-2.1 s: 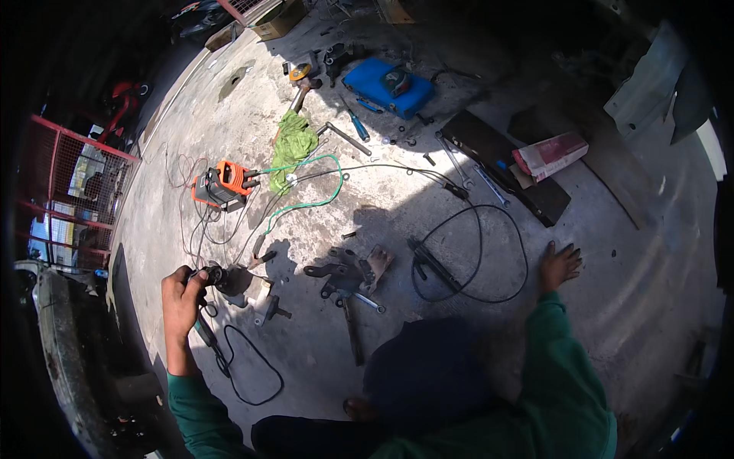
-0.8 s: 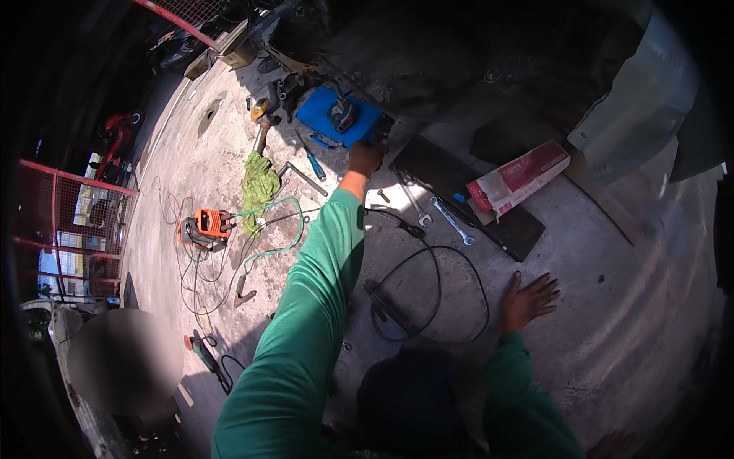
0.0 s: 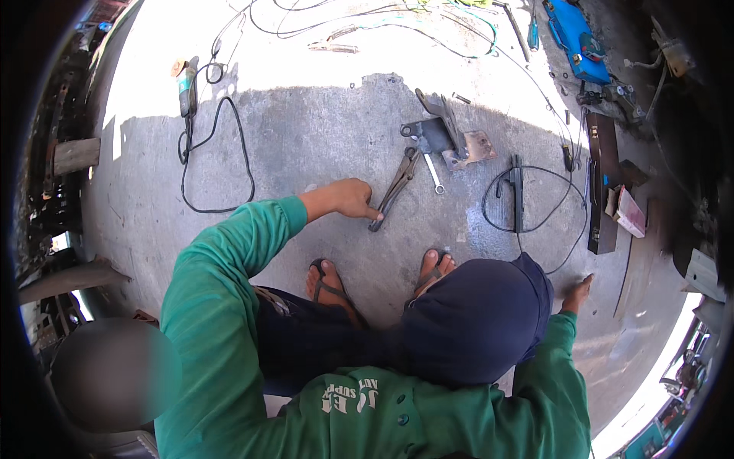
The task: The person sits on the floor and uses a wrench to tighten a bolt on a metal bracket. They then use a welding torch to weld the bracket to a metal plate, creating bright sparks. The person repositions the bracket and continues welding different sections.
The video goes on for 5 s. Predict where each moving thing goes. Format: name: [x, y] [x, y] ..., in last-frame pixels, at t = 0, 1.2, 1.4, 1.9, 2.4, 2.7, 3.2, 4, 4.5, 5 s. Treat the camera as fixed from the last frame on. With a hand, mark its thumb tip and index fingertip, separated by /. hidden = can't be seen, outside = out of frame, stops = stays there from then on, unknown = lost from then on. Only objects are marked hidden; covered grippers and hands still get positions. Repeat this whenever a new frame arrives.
locking pliers: [395, 188] [286, 84] [255, 124] [233, 118] [239, 121] [246, 124] [260, 111] [252, 222] [283, 247] [303, 196]
metal bracket with welded plate: [445, 135] [336, 104] [320, 123] [303, 107] [314, 120] [320, 138] [335, 130] [313, 205] [333, 195] [344, 143]
silver combination wrench: [434, 172] [434, 172] [434, 172] [434, 172] [429, 160] [430, 163] [433, 173] [430, 173] [405, 142] [373, 121]
left hand: [374, 218]/[357, 208] [267, 84]/[265, 69] [238, 128]/[245, 111] [226, 130]/[227, 116] [216, 137]/[221, 128] [225, 132]/[226, 124] [240, 117]/[247, 90] [216, 230]/[213, 227] [275, 266]/[268, 262] [297, 222]/[288, 219]
right hand: [589, 272]/[584, 276] [596, 272]/[612, 280] [577, 229]/[582, 224] [469, 199]/[469, 190] [440, 193]/[447, 181] [442, 193]/[448, 178] [453, 201]/[457, 188] [445, 195]/[449, 191] [430, 165]/[430, 162] [395, 145]/[400, 137]

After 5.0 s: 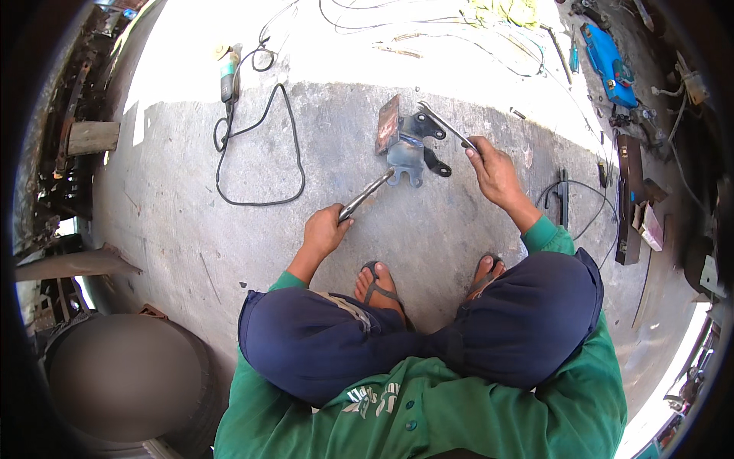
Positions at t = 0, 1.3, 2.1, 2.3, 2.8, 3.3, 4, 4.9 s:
locking pliers: [365, 195] [364, 193] [349, 186] [343, 166] [336, 153] [344, 141] [336, 137] [434, 118]
metal bracket with welded plate: [407, 146] [410, 142] [404, 143] [405, 127] [396, 91] [393, 89] [386, 91] [375, 84]
silver combination wrench: [447, 125] [452, 122] [468, 134] [475, 138] [495, 201] [481, 234] [478, 181] [510, 196]
left hand: [351, 222]/[341, 219] [348, 221]/[337, 216] [328, 215]/[323, 213] [320, 197]/[319, 197] [326, 190]/[329, 190] [338, 166]/[355, 166] [323, 152]/[330, 148] [461, 113]/[463, 127]
right hand: [468, 151]/[470, 143] [459, 158]/[465, 160] [483, 156]/[488, 160] [495, 162]/[498, 164] [520, 224]/[529, 229] [518, 257]/[527, 260] [493, 200]/[497, 204] [530, 213]/[529, 220]

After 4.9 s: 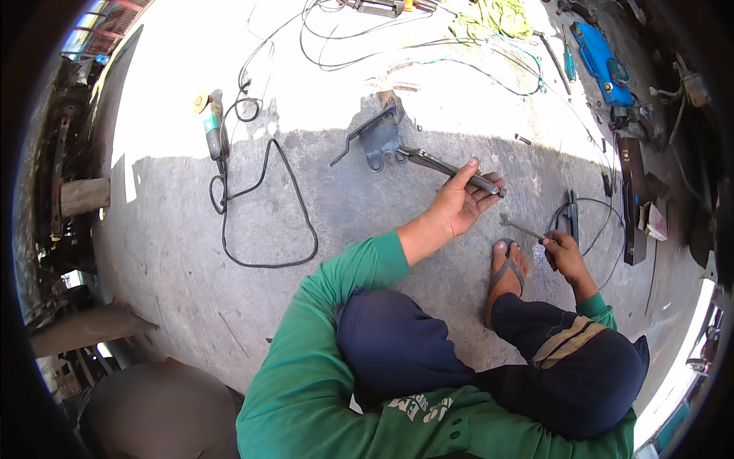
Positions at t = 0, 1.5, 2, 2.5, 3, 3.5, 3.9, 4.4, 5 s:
locking pliers: [447, 170] [443, 228] [457, 225] stops
metal bracket with welded plate: [378, 135] [400, 164] [424, 154] [424, 154] [424, 154] [424, 154] [424, 154] [424, 154] hidden
silver combination wrench: [524, 229] [513, 208] stops
black welding electrode holder: [572, 215] [585, 214] [567, 207] [567, 207] [567, 207] [567, 207] [583, 197] [632, 168] [651, 188]
thin welding rod: hidden hidden hidden hidden hidden [503, 188] [494, 117] [472, 36] [552, 28]
left hand: [473, 159]/[476, 172] [459, 247]/[455, 253] [409, 262]/[406, 258] [365, 291]/[356, 281] [400, 206]/[388, 185] [538, 161]/[530, 146] outside [459, 5]/[463, 5] [568, 39]/[557, 14]
right hand: [544, 240]/[543, 245] [577, 226]/[582, 230] [624, 213]/[628, 210] [640, 211]/[643, 211] [646, 195]/[649, 193] [598, 139]/[590, 128] [578, 212]/[583, 211] [624, 193]/[627, 172] [647, 196]/[662, 177]

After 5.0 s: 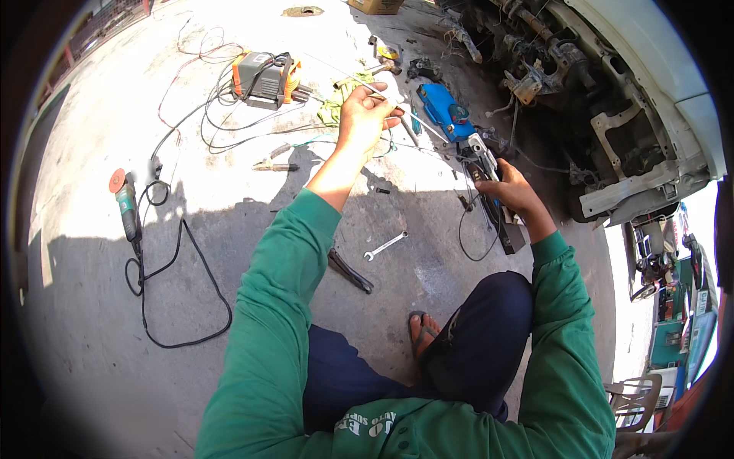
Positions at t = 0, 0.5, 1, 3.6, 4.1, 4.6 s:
locking pliers: [349, 271] [349, 271] [349, 271] [316, 240] [321, 275] [290, 275]
metal bracket with welded plate: hidden hidden hidden [276, 197] [289, 216] [274, 208]
black welding electrode holder: [485, 178] [457, 173] [465, 176] [574, 223] hidden hidden
thin welding rod: [382, 96] [376, 92] [398, 93] [524, 194] hidden hidden
left hand: [392, 100]/[386, 86] [383, 96]/[368, 77] [409, 98]/[393, 77] [306, 233]/[316, 230] [327, 272]/[325, 268] [305, 280]/[296, 275]
right hand: [481, 183]/[493, 167] [459, 170]/[446, 175] [468, 171]/[454, 178] [576, 242]/[584, 223] unknown

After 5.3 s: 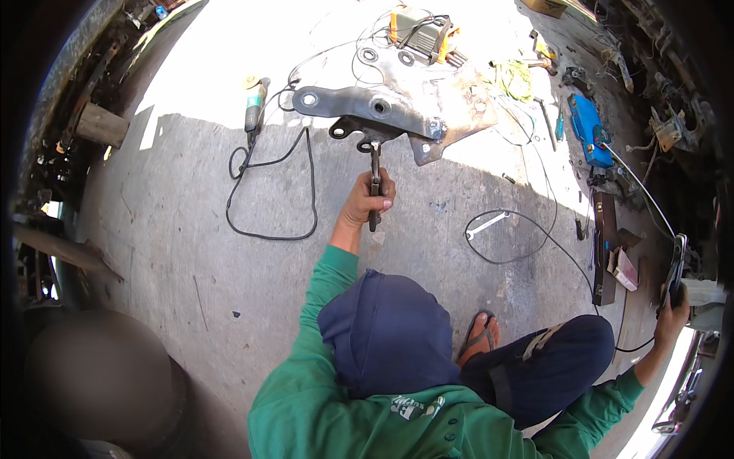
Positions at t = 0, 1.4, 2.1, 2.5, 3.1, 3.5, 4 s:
locking pliers: [375, 184] [365, 179] [397, 179] [391, 182] [390, 184] [378, 180] [377, 208]
metal bracket with welded plate: [388, 112] [370, 102] [419, 84] [436, 131] [437, 145] [429, 142] [412, 157]
black welding electrode holder: [676, 273] [633, 264] [628, 262] [630, 263] [629, 264] [626, 261] [622, 258]
thin welding rod: [640, 188] [606, 183] [601, 190] [602, 187] [598, 188] stops
left hand: [389, 204]/[382, 191] [384, 196]/[373, 185] [418, 200]/[405, 191] [385, 204]/[374, 194] [375, 203]/[368, 193] [372, 209]/[359, 190] [390, 220]/[380, 220]
right hand: [669, 290]/[677, 281] [624, 281]/[634, 276] [621, 280]/[631, 271] [621, 282]/[632, 273] [620, 282]/[628, 275] [618, 279]/[624, 271] [614, 278]/[621, 266]

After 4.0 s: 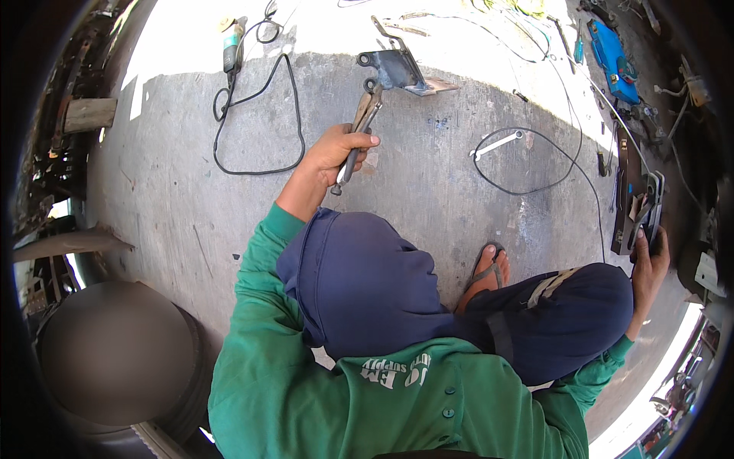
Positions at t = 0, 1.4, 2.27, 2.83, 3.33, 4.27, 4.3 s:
locking pliers: [361, 129] [333, 150] [335, 155] [338, 93] [336, 80] [341, 72] [339, 67]
metal bracket with welded plate: [398, 69] [383, 121] [379, 112] [366, 41] [350, 17] [410, 46] [409, 45]
thin welding rod: [619, 119] [610, 135] [612, 137] [620, 142] [622, 141] [618, 135] [618, 132]
left hand: [377, 140]/[367, 142] [330, 174]/[323, 164] [341, 175]/[334, 174] [353, 111]/[344, 108] [353, 101]/[341, 98] [325, 105]/[308, 95] [324, 102]/[307, 90]

